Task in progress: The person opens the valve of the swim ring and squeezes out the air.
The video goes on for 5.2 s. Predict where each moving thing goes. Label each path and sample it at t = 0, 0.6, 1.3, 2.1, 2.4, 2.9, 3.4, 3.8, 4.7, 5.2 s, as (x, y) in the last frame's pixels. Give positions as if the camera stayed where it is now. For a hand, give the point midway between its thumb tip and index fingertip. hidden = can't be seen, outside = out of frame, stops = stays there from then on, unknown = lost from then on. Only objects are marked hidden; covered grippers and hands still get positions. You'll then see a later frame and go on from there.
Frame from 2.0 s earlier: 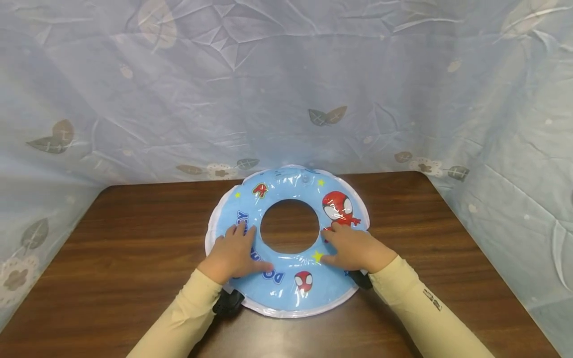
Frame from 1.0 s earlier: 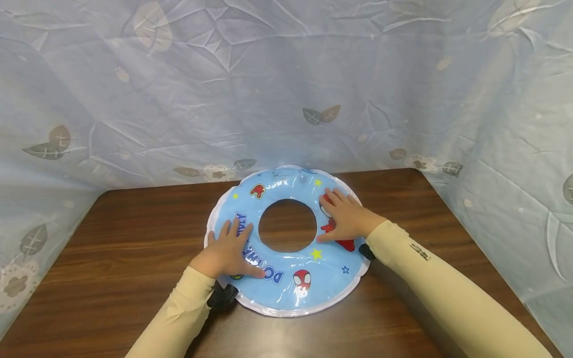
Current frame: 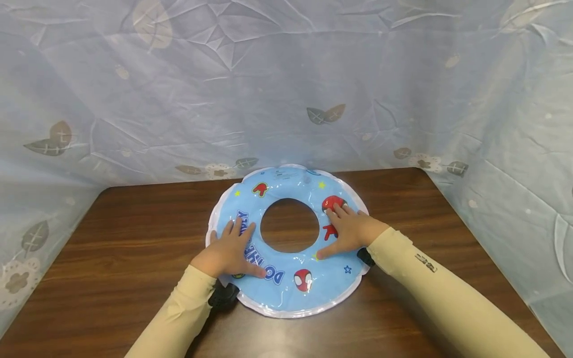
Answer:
right hand: (322, 231) (322, 233) (325, 242) (327, 243) unknown

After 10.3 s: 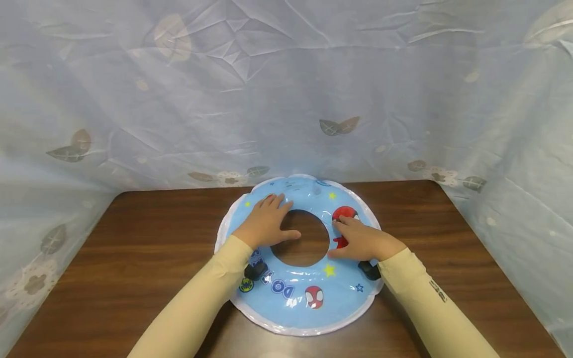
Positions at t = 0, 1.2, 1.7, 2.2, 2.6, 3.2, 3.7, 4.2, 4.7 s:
left hand: (295, 219) (312, 206) (304, 215) (280, 247) unknown
right hand: (330, 239) (335, 225) (335, 232) (334, 245) (333, 247) (333, 247) (332, 249) (333, 248) (334, 241)

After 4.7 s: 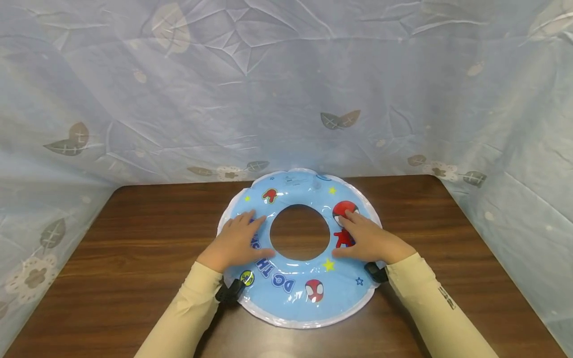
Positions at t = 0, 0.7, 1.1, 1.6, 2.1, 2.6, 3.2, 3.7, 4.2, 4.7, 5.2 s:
left hand: (268, 234) (262, 240) (260, 238) (259, 243) (261, 255) (265, 261) (269, 264) (268, 258) (266, 256) (265, 236) (265, 238)
right hand: (335, 236) (339, 238) (343, 236) (342, 242) (340, 248) (338, 253) (335, 255) (340, 254) (342, 250) (338, 242) (339, 243)

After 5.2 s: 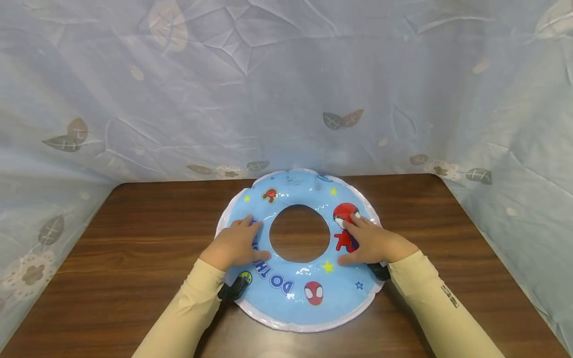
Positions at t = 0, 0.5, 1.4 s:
left hand: (265, 237) (290, 209) unknown
right hand: (339, 243) (327, 216) unknown

